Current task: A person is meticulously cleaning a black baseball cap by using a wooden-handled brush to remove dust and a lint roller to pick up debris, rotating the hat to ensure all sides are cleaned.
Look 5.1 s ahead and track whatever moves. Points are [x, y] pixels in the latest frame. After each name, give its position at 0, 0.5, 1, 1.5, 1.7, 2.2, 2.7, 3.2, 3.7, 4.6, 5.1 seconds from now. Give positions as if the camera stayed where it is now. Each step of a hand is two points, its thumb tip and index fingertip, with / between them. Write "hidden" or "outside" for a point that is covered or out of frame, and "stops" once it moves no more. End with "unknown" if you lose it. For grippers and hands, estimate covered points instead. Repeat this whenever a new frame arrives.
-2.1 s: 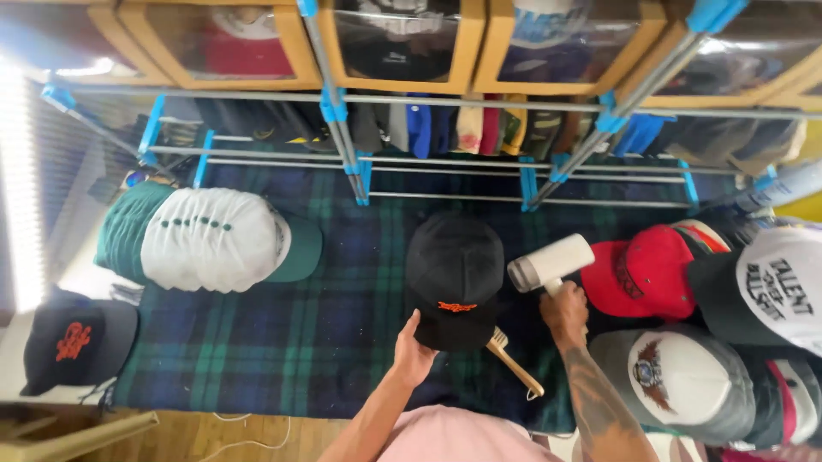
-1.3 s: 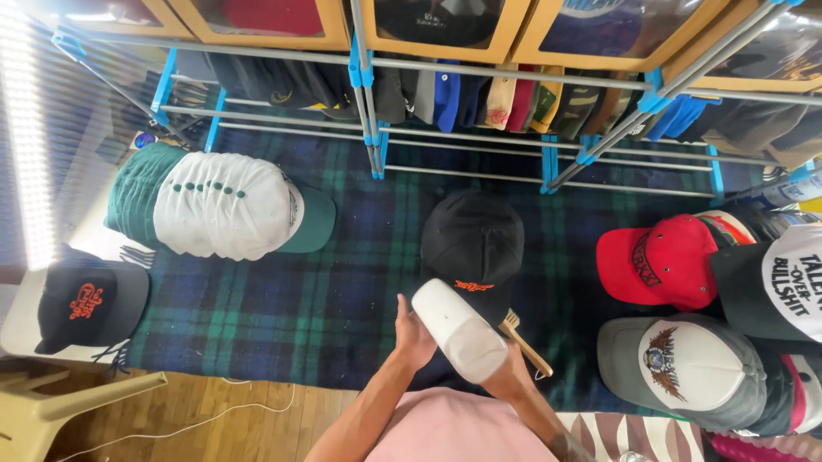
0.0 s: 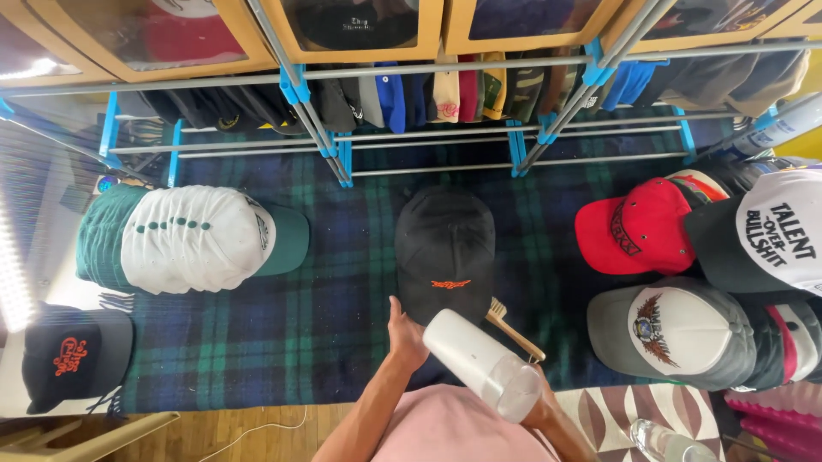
white handheld steamer: [482, 364] [539, 263] [535, 255] stops
wooden-handled brush: [515, 330] [515, 330] [504, 327] [463, 299] [492, 299] [451, 306] [425, 303] [456, 321] [479, 317] [478, 317] [501, 270]
left hand: [391, 290]/[425, 285] [385, 294]/[423, 287] [399, 291]/[420, 287] [394, 294]/[419, 288] [394, 294]/[420, 286] [396, 296]/[420, 288] [401, 298]/[421, 289] [377, 294]/[408, 294] [399, 296]/[419, 293] [417, 302]/[421, 292] [419, 300]/[422, 289]
right hand: [510, 358]/[520, 353] [545, 292]/[560, 285] [502, 343]/[516, 331] [481, 301]/[498, 299] [508, 302]/[522, 301] [462, 314]/[482, 309] [443, 310]/[466, 314] [477, 330]/[488, 331] [490, 335]/[507, 342] [504, 317]/[509, 315] [519, 276]/[529, 279]

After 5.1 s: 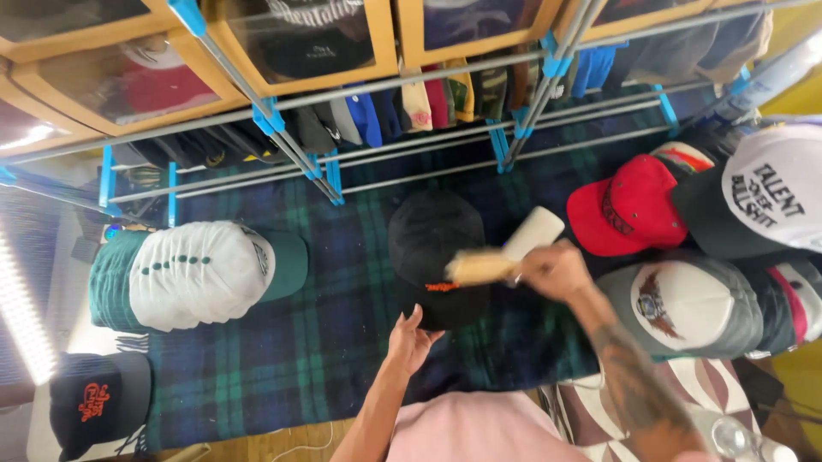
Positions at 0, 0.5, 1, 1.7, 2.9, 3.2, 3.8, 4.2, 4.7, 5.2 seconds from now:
wooden-handled brush: [492, 267] [501, 251] [465, 317] [431, 261] [495, 337] [472, 277] [491, 253] [417, 281] [439, 253] [529, 266]
right hand: [512, 270]/[522, 272] [520, 263]/[527, 273] [490, 314]/[506, 309] [472, 239]/[489, 231] [503, 351]/[504, 391] [491, 280]/[510, 279] [519, 267]/[529, 273] [444, 288]/[469, 287] [487, 265]/[491, 260] [551, 283]/[544, 303]

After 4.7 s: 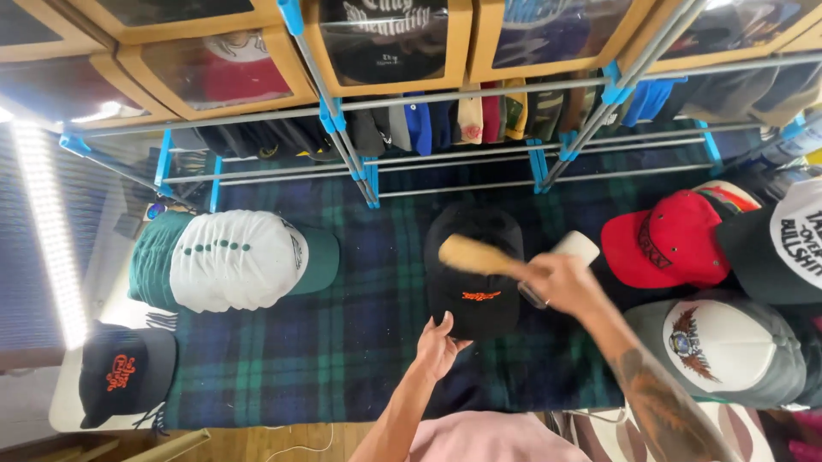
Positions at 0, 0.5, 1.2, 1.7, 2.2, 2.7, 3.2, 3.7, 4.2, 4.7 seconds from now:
black cap with orange logo: [473, 272] [473, 270] [471, 263] [479, 268] [494, 247] [493, 288] [495, 284] [495, 267] [398, 317] [180, 192]
wooden-handled brush: [489, 261] [572, 285] [442, 304] [538, 347] [553, 377] [553, 377] [553, 377] [553, 377] [553, 377] hidden
left hand: [447, 315]/[448, 308] [444, 304]/[455, 304] [432, 308]/[449, 314] [461, 299]/[465, 293] [477, 318]/[476, 316] [485, 302]/[498, 291] [451, 256]/[461, 228] [468, 304]/[469, 254] [346, 297]/[344, 283] [197, 225]/[187, 219]
right hand: [523, 279]/[528, 275] [584, 306]/[575, 325] [455, 327]/[478, 346] [544, 367]/[553, 369] [553, 273]/[554, 255] [518, 265]/[505, 248] [542, 292]/[540, 282] [517, 289]/[515, 272] [433, 300]/[417, 247] [211, 184]/[222, 166]

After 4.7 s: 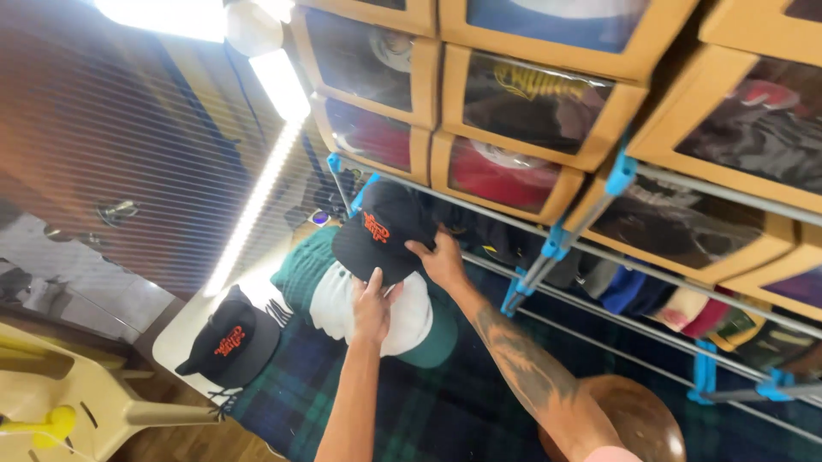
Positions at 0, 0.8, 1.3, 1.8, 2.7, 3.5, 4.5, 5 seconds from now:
black cap with orange logo: [383, 234] [379, 191] hidden hidden [398, 206] [393, 200] [393, 200] hidden
black cap with orange logo: [234, 341] [234, 341] [234, 341] [234, 341] [234, 341] [234, 341] [233, 343] [382, 424]
left hand: [380, 267]/[370, 255] [366, 173]/[349, 180] [365, 160]/[351, 163] [358, 142]/[347, 148] [399, 158]/[381, 160] [381, 199]/[384, 188] [212, 350]/[206, 342] [371, 430]/[371, 426]
right hand: [407, 238]/[419, 226] [389, 180]/[392, 173] [391, 162]/[391, 166] [406, 179]/[410, 177] [421, 211]/[429, 212] [425, 273]/[438, 252] [242, 341]/[269, 335] [406, 409]/[398, 391]

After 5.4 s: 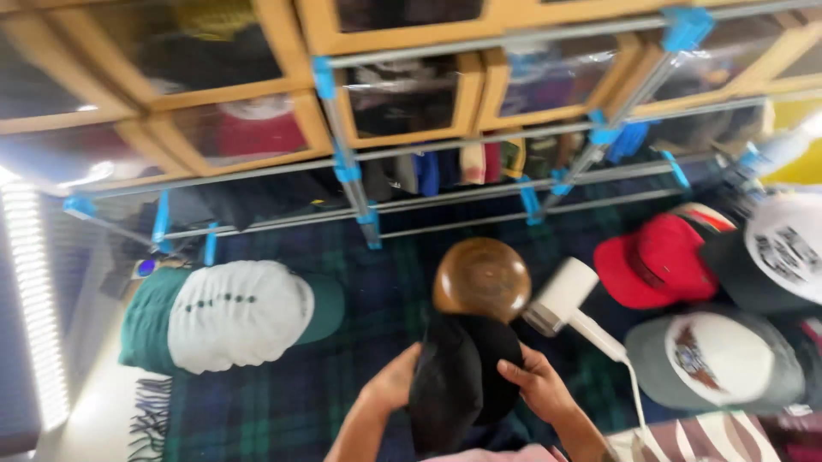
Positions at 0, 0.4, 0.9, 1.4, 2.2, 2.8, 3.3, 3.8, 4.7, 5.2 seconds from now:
black cap with orange logo: [462, 376] [545, 307] [528, 312] [542, 312] [526, 321] [517, 335] [519, 322] [525, 319] [552, 322] [533, 320]
white handheld steamer: [563, 296] [563, 296] [563, 296] [563, 296] [626, 344] [514, 285] [608, 371] [600, 246] [634, 337] [625, 339]
left hand: [439, 353]/[442, 360] [517, 232]/[522, 222] [500, 249]/[505, 250] [487, 254]/[508, 249] [486, 343]/[481, 337] [472, 347]/[486, 352] [482, 347]/[486, 346] [480, 345]/[469, 334] [534, 262]/[528, 245] [477, 335]/[466, 329]
right hand: [498, 366]/[488, 343] [563, 345]/[554, 347] [544, 369]/[546, 396] [573, 283]/[558, 279] [616, 372]/[640, 338] [533, 331]/[540, 323] [610, 410]/[620, 412] [605, 287]/[606, 289] [622, 374]/[620, 388] [615, 364]/[635, 381]

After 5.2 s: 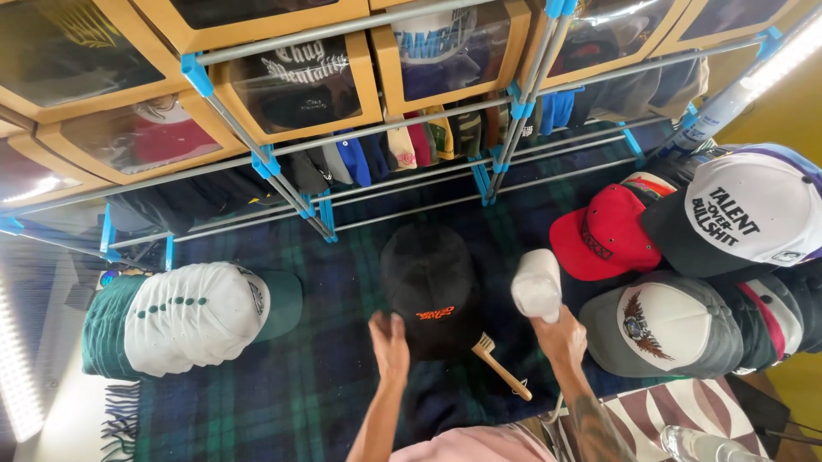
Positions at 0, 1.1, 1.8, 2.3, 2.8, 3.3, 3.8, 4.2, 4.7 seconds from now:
black cap with orange logo: [429, 290] [415, 276] [414, 270] [411, 271] [415, 267] [421, 292] [426, 288] [425, 290] [419, 295]
white handheld steamer: [537, 286] [511, 274] stops
wooden-handled brush: [501, 366] [452, 320] [444, 221] [447, 283] [427, 197] [481, 287] [492, 264] [483, 283] [421, 272]
left hand: [392, 315]/[385, 311] [380, 294]/[349, 285] [376, 287]/[344, 276] [376, 293]/[346, 284] [374, 290]/[345, 279] [408, 343]/[403, 352] [403, 328]/[387, 329] [414, 324]/[403, 319] [413, 321]/[410, 316]
right hand: [528, 311]/[550, 323] [465, 337]/[468, 305] [456, 214]/[460, 206] [474, 284]/[463, 258] [442, 220]/[430, 201] [485, 305]/[495, 278] [487, 284]/[496, 263] [485, 293]/[492, 272] [424, 303]/[427, 276]

